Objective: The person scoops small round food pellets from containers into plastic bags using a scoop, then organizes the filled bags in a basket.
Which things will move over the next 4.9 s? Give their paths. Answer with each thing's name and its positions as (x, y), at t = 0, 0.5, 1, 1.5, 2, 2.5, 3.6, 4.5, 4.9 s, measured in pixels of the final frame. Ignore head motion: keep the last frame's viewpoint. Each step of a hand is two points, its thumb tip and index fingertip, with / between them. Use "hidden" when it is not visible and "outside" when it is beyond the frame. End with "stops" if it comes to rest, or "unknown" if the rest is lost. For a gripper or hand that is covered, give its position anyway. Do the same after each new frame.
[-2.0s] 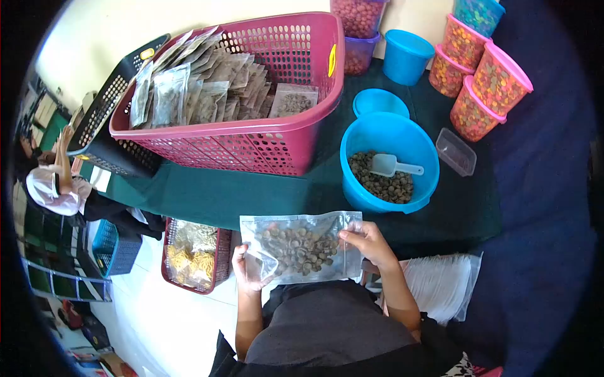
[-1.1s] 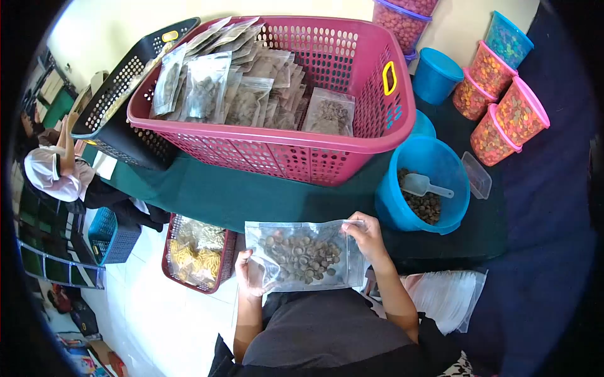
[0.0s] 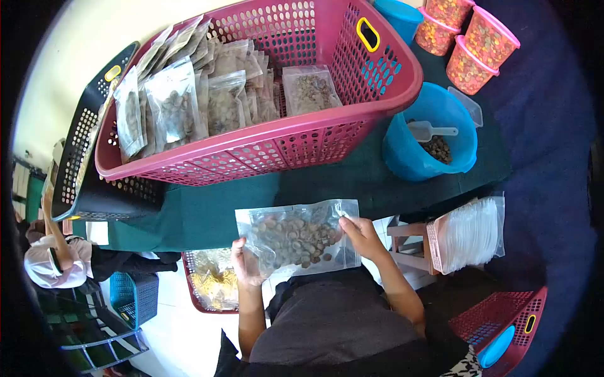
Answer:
clear zip bag filled with brown pellets: (298, 238) (367, 262) (429, 292) hidden (426, 81) outside (250, 11) outside outside
left hand: (240, 238)/(260, 224) (265, 255)/(280, 239) (289, 284)/(303, 261) (303, 334)/(297, 303) (217, 274)/(209, 227) (227, 189)/(244, 182) (54, 158)/(70, 157) outside/(269, 2) (266, 12)/(272, 20)
right hand: (342, 221)/(339, 230) (365, 225)/(367, 229) (387, 248)/(383, 253) (410, 296)/(377, 255) (474, 89)/(456, 70) (348, 13)/(345, 7) (290, 8)/(287, 18) outside outside

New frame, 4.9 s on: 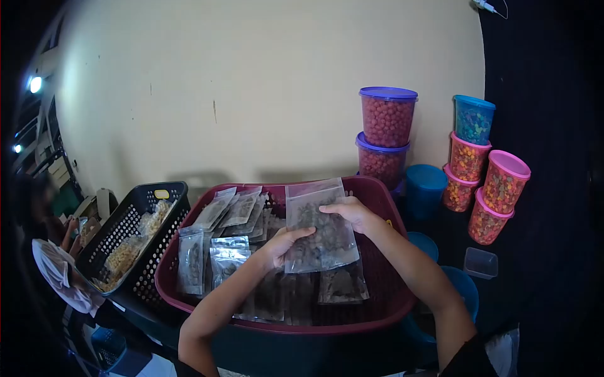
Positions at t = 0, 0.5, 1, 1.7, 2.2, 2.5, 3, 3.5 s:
clear zip bag filled with brown pellets: (319, 227) (322, 227) (332, 229) (350, 241) (354, 244) (356, 234) stops
left hand: (312, 229)/(316, 231) (314, 230)/(317, 234) (319, 229)/(323, 236) (340, 254)/(338, 256) (345, 272)/(322, 256) (348, 305)/(357, 274) (346, 301)/(357, 274) (354, 311)/(369, 298)
right hand: (321, 208)/(320, 205) (330, 195)/(330, 200) (357, 176)/(355, 183) (362, 215)/(364, 204) (367, 241)/(369, 230) stops

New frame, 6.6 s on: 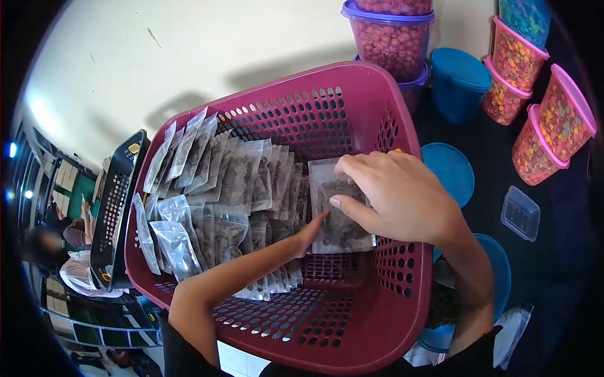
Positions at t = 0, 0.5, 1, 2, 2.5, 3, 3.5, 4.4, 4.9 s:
blue bucket of brown pellets: (451, 293) (451, 293) (451, 293) (451, 293) (451, 293) (451, 293) (451, 293) (458, 293) (451, 269)
right hand: (344, 200)/(354, 179) (342, 200)/(353, 179) (343, 199)/(352, 180) (349, 181)/(352, 171) (346, 263)/(348, 259) (341, 303)/(351, 304) outside (454, 361)/(449, 353) (459, 356)/(457, 355)

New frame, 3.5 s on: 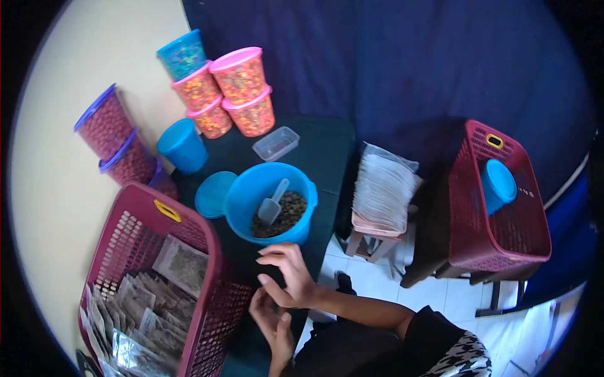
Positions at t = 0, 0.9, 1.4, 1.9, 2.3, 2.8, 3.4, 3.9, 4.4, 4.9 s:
empty clear zip bag: hidden hidden (374, 205) (359, 198) (310, 209) (270, 254) (283, 251) (296, 226) (291, 246) (266, 258)
translucent plastic scoop: (273, 205) (273, 205) (273, 205) (273, 205) (273, 205) (273, 205) (273, 205) (273, 205) (273, 205) (244, 207)
blue bucket of brown pellets: (272, 205) (269, 207) (246, 209) (247, 198) stops
left hand: (292, 320)/(266, 295) (292, 239)/(311, 215) (275, 228)/(288, 212) (301, 223)/(324, 210) (273, 241)/(281, 220) (281, 273)/(276, 290) (273, 259)/(266, 269) (337, 243)/(271, 211) (315, 250)/(252, 242) (294, 263)/(238, 257)
right hand: (263, 277)/(262, 261) (383, 218)/(376, 224) (385, 214)/(383, 216) (379, 192)/(377, 194) (343, 215)/(341, 212) (334, 268)/(341, 269) (298, 240)/(305, 240) (297, 223)/(305, 225) (290, 233)/(296, 234) (245, 196)/(243, 194)

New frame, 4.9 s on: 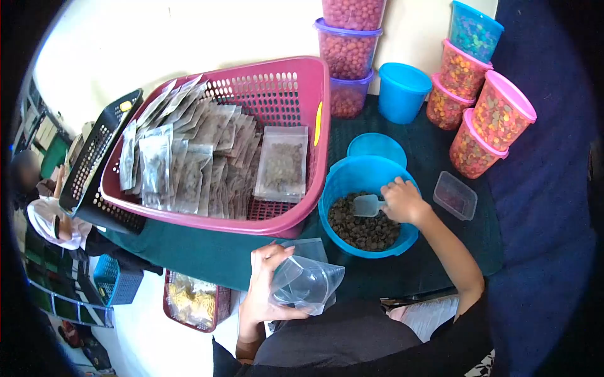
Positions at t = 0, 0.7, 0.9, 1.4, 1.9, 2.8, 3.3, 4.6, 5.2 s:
empty clear zip bag: (306, 278) (330, 272) (344, 279) (365, 285) (385, 292) (388, 228) (391, 217) (396, 229) (373, 220)
translucent plastic scoop: (372, 205) (401, 215) (409, 219) (396, 271) (385, 283) (390, 260) (383, 256) (390, 229) (365, 242)
left hand: (311, 305)/(292, 251) (330, 298)/(320, 241) (343, 302)/(333, 247) (376, 304)/(343, 257) (382, 311)/(395, 271) (396, 304)/(380, 242) (392, 270)/(383, 225) (406, 281)/(399, 245) (364, 236)/(364, 219)
right hand: (384, 202)/(385, 199) (420, 221)/(416, 211) (430, 226)/(429, 216) (450, 251)/(443, 244) (418, 281)/(408, 274) (446, 281)/(448, 267) (413, 298)/(402, 290) (418, 278)/(407, 276) (388, 290)/(385, 292)

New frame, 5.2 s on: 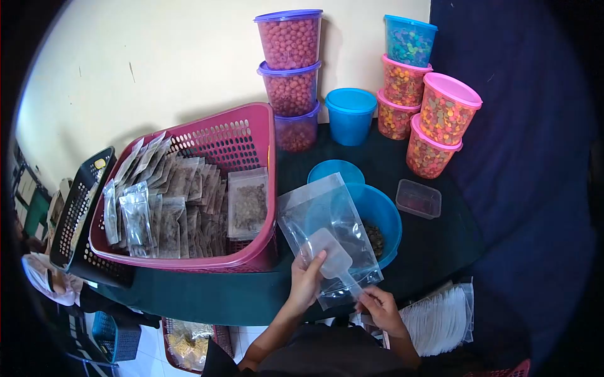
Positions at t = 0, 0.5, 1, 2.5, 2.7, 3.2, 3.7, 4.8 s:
empty clear zip bag: (328, 238) (334, 238) (337, 238) (347, 283) (341, 284) (330, 285) (333, 289) (310, 284)
translucent plastic scoop: (335, 260) (334, 248) (331, 241) (342, 286) (336, 287) (324, 289) (333, 289) (363, 226)
left hand: (322, 254)/(322, 239) (331, 257)/(325, 243) (333, 258)/(327, 243) (303, 272)/(308, 252) (293, 265)/(301, 252) (299, 285)/(268, 253) (338, 322)/(331, 267) (311, 306)/(288, 266)
right hand: (361, 297)/(359, 299) (373, 294)/(364, 277) (380, 298)/(354, 273) (396, 273)/(381, 277) (390, 273)/(375, 278) (372, 274)/(360, 280) (359, 276)/(347, 281) (394, 226)/(393, 205)

